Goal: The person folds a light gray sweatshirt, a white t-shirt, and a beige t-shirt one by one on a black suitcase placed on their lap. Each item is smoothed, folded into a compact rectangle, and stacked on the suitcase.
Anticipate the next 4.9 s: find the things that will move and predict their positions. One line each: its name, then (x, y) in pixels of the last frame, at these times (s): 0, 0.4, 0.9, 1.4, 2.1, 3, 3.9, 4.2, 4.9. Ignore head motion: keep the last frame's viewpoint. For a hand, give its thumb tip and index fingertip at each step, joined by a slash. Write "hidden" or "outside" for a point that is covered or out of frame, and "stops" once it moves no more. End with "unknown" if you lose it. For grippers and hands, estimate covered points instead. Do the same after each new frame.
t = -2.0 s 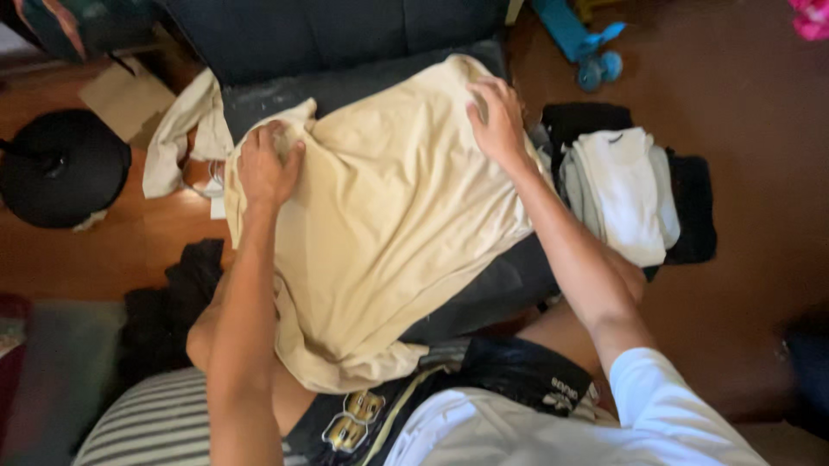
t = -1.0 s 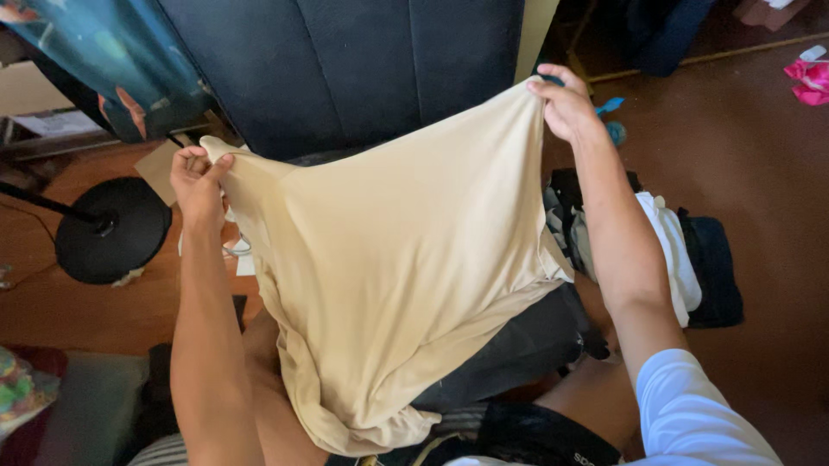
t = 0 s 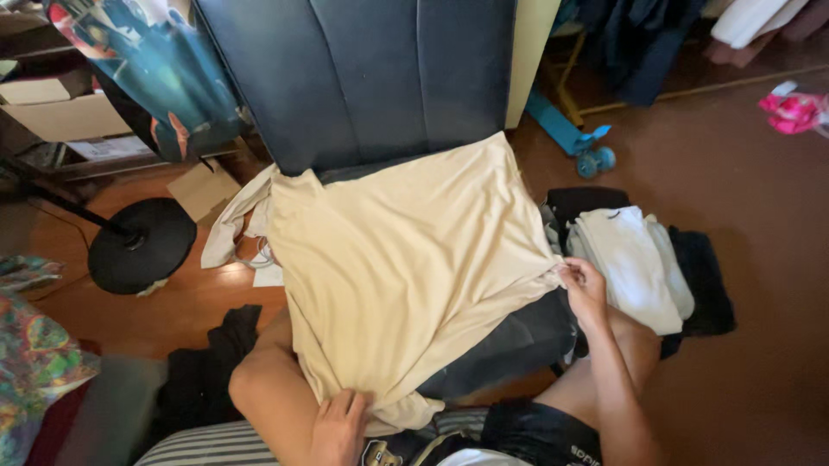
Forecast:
beige t-shirt: (402, 265) (408, 275) (403, 284) (400, 292) (401, 288) (395, 283) (407, 299) (412, 304) (412, 312)
left hand: (360, 417)/(368, 394) (348, 434)/(347, 406) (263, 453)/(271, 438) (301, 456)/(305, 439) (269, 185)/(251, 175) (330, 347)/(316, 332) outside outside outside
right hand: (559, 268)/(561, 259) (599, 263)/(592, 258) (583, 323)/(581, 292) (588, 301)/(585, 295) (494, 149)/(493, 148) (519, 208)/(528, 189) (620, 322)/(625, 312) (626, 335)/(624, 321) (641, 349)/(631, 332)

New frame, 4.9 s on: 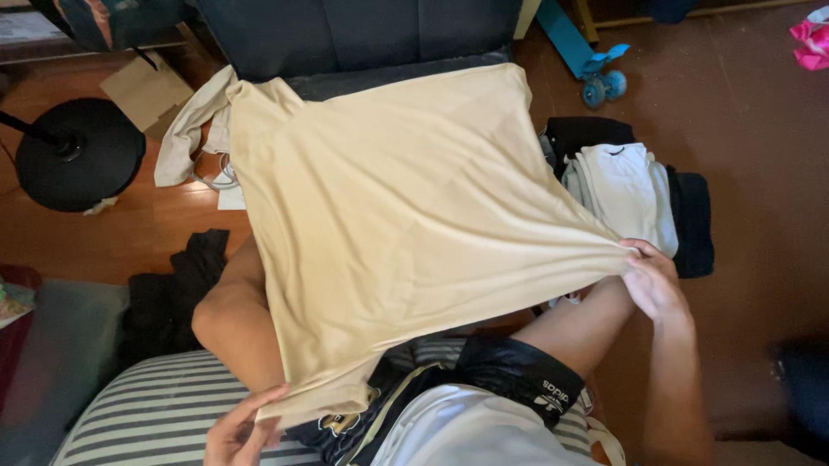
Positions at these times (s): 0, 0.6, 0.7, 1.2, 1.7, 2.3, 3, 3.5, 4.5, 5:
beige t-shirt: (402, 220) (391, 213) (385, 208) (366, 167) (363, 162) (363, 169) (373, 172) (382, 180) (390, 183) (383, 184)
left hand: (270, 420)/(277, 389) (295, 380)/(307, 367) (260, 348)/(264, 337) (209, 178)/(200, 168) (174, 164)/(180, 168) (257, 273)/(233, 236) (231, 210)/(219, 176) (255, 170)/(253, 162) (255, 144)/(245, 135) (243, 136)/(240, 125)
right hand: (631, 257)/(623, 241) (605, 226)/(604, 217) (600, 209)/(599, 201) (546, 134)/(547, 119) (530, 72)/(538, 93) (522, 166)/(525, 170) (519, 171)/(527, 145) (307, 195)/(303, 169) (326, 149)/(321, 131) (303, 145)/(307, 131)

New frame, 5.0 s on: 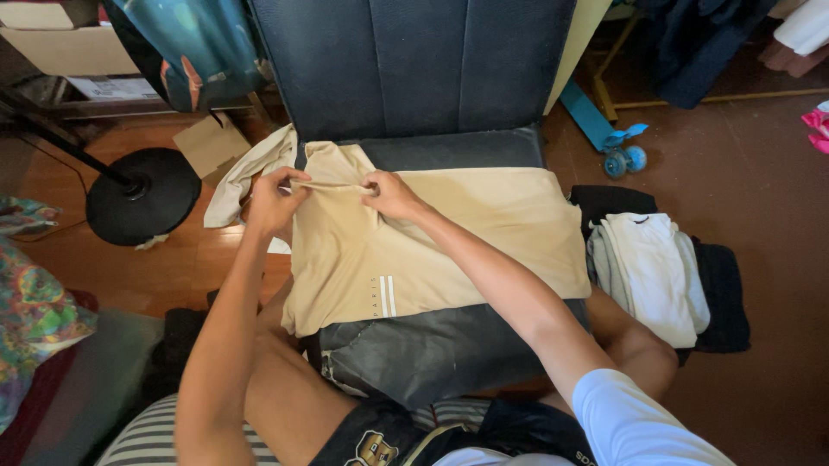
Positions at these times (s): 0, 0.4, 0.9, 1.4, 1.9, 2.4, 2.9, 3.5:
beige t-shirt: (430, 243) (427, 239) (439, 232) (439, 226) (432, 220) (429, 251) (434, 261) (432, 258)
left hand: (310, 188)/(308, 178) (318, 297)/(322, 287) (314, 280)/(312, 274) (323, 153)/(306, 149) (281, 142)/(272, 145) (262, 247)/(257, 244) (267, 317)/(270, 315) (304, 256)/(300, 254)
right hand: (359, 200)/(364, 186) (379, 269)/(374, 261) (432, 231)/(427, 207) (544, 166)/(552, 162) (564, 160)/(579, 157) (601, 220)/(605, 215) (597, 266)/(595, 258) (592, 203)/(588, 208)

